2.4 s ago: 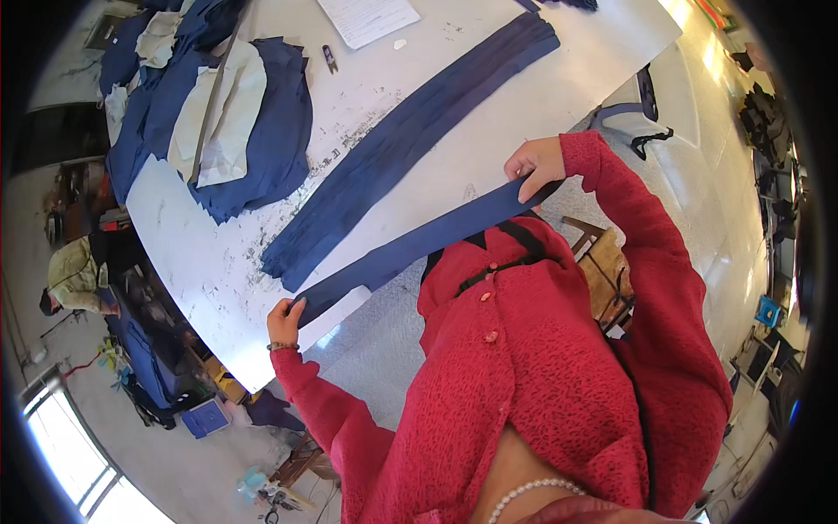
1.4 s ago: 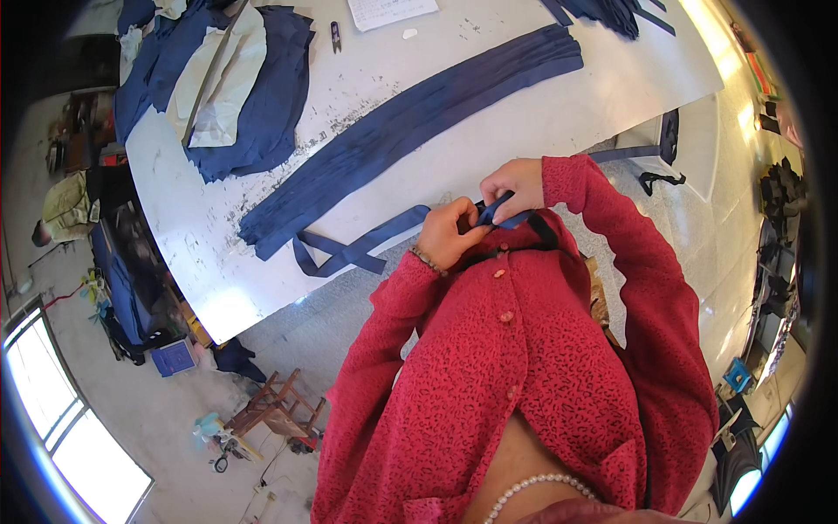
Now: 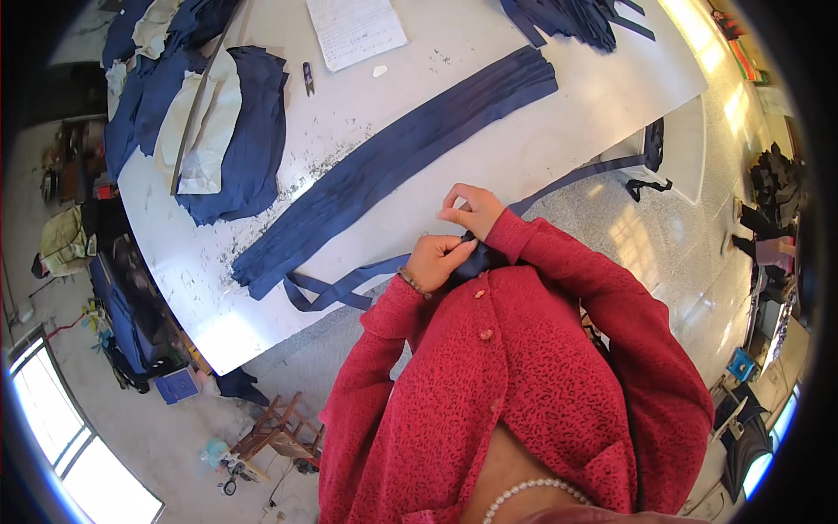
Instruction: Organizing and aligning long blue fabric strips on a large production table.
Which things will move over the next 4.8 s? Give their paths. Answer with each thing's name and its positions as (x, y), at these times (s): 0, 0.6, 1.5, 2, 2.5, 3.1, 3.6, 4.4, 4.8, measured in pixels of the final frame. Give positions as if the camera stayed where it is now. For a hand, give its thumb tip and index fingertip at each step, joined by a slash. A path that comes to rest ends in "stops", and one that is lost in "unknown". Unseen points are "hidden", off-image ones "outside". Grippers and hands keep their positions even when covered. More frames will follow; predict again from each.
long blue fabric strip: (376, 270) (355, 267) (450, 187) (392, 202) (388, 184) (384, 171) (394, 173) (427, 158) (427, 158)
long blue fabric strip: (596, 168) (559, 170) (564, 155) (572, 128) (565, 124) (487, 147) (493, 152) (515, 204) (367, 263)
left hand: (468, 245)/(453, 261) (431, 237)/(419, 263) (378, 300)/(368, 305) (295, 305)/(291, 303) (278, 282)/(282, 278) (339, 246)/(333, 228) (371, 224)/(370, 218) (363, 214)/(362, 205) (193, 345)/(184, 349)
right hand: (443, 212)/(453, 212) (560, 94)/(566, 103) (578, 56)/(576, 54) (583, 74)/(575, 75) (560, 90)/(565, 98) (476, 129)/(475, 120) (483, 132)/(485, 123) (385, 178)/(390, 175) (438, 239)/(445, 224)

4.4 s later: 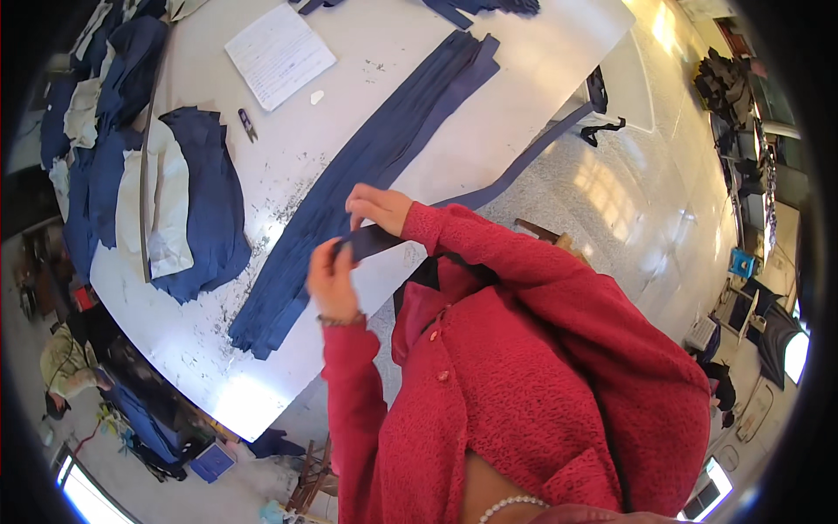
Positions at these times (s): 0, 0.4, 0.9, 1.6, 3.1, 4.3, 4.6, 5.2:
long blue fabric strip: (491, 193) (361, 294) (401, 282) (389, 260) (452, 226) (454, 246) (460, 252) (409, 242)
left hand: (344, 250)/(340, 240) (218, 426)/(210, 432) (372, 306)/(367, 302) (336, 292)/(319, 278) (455, 235)/(445, 244) (455, 234)/(447, 234) (462, 236)/(462, 252) (381, 215)/(383, 237)
right hand: (355, 207)/(358, 202) (425, 250)/(427, 232) (429, 282)/(429, 267) (448, 227)/(443, 214) (444, 219)/(432, 202) (417, 211)/(428, 218) (419, 207)/(428, 209) (447, 224)/(441, 190)

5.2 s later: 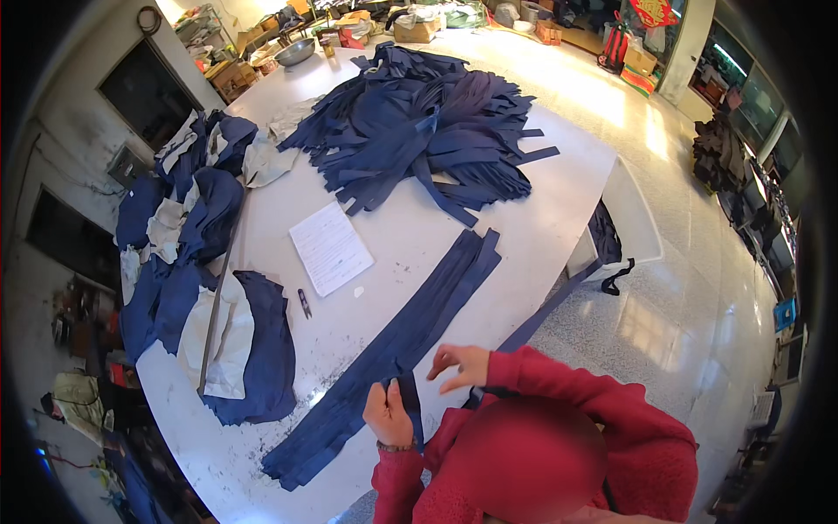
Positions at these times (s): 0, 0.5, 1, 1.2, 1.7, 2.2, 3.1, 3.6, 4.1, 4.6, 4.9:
long blue fabric strip: (411, 403) (428, 378) (434, 387) (415, 390) (403, 381) (403, 381) hidden hidden hidden hidden hidden
long blue fabric strip: (537, 318) (545, 307) (519, 283) (515, 280) (516, 278) (476, 351) (399, 449) (411, 434) (409, 426) (444, 403) (448, 399)
left hand: (391, 384)/(392, 399) (436, 419)/(438, 417) (362, 497)/(356, 499) (338, 499)/(333, 498) (302, 478)/(285, 469) (436, 383)/(422, 367) (302, 476)/(284, 471) (355, 465)/(355, 466) (316, 505)/(318, 511) (432, 409)/(425, 399) (445, 403)/(438, 393)
right hand: (443, 392)/(441, 368) (430, 319)/(425, 319) (506, 247)/(510, 251) (505, 249)/(509, 251) (514, 251)/(528, 251) (412, 348)/(415, 343) (424, 420)/(427, 411) (459, 410)/(457, 402) (462, 365)/(466, 358) (450, 390)/(452, 385) (452, 391)/(454, 387)

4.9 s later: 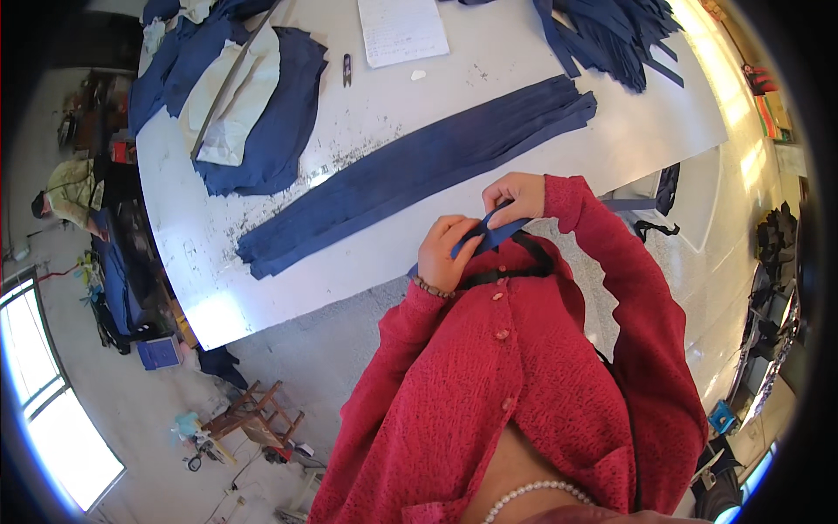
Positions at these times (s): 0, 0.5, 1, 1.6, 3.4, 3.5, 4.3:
long blue fabric strip: (482, 236) (495, 231) (472, 233) (460, 251) (491, 191) (496, 189) (428, 198)
long blue fabric strip: hidden hidden hidden (619, 213) (583, 141) (589, 138) (595, 154)
left hand: (474, 239)/(473, 223) (482, 241)/(469, 239) (463, 232)/(458, 240) (475, 231)/(472, 235) (405, 296)/(405, 297) (396, 304)/(396, 306) (286, 284)/(286, 279)
right hand: (493, 229)/(495, 225) (484, 229)/(484, 220) (488, 223)/(488, 214) (461, 213)/(465, 210) (571, 100)/(565, 97) (588, 97)/(582, 94) (593, 113)/(594, 122)

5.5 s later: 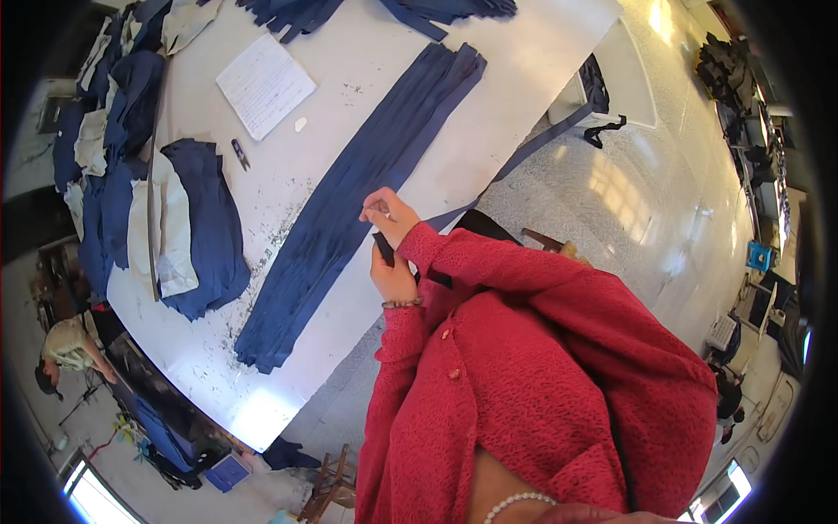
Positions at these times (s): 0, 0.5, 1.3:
long blue fabric strip: (504, 170) (349, 325) (366, 365)
left hand: (396, 246)/(388, 233) (245, 412)/(244, 405) (318, 406)/(321, 409)
right hand: (369, 213)/(368, 207) (396, 295)/(408, 280) (425, 331)/(429, 318)

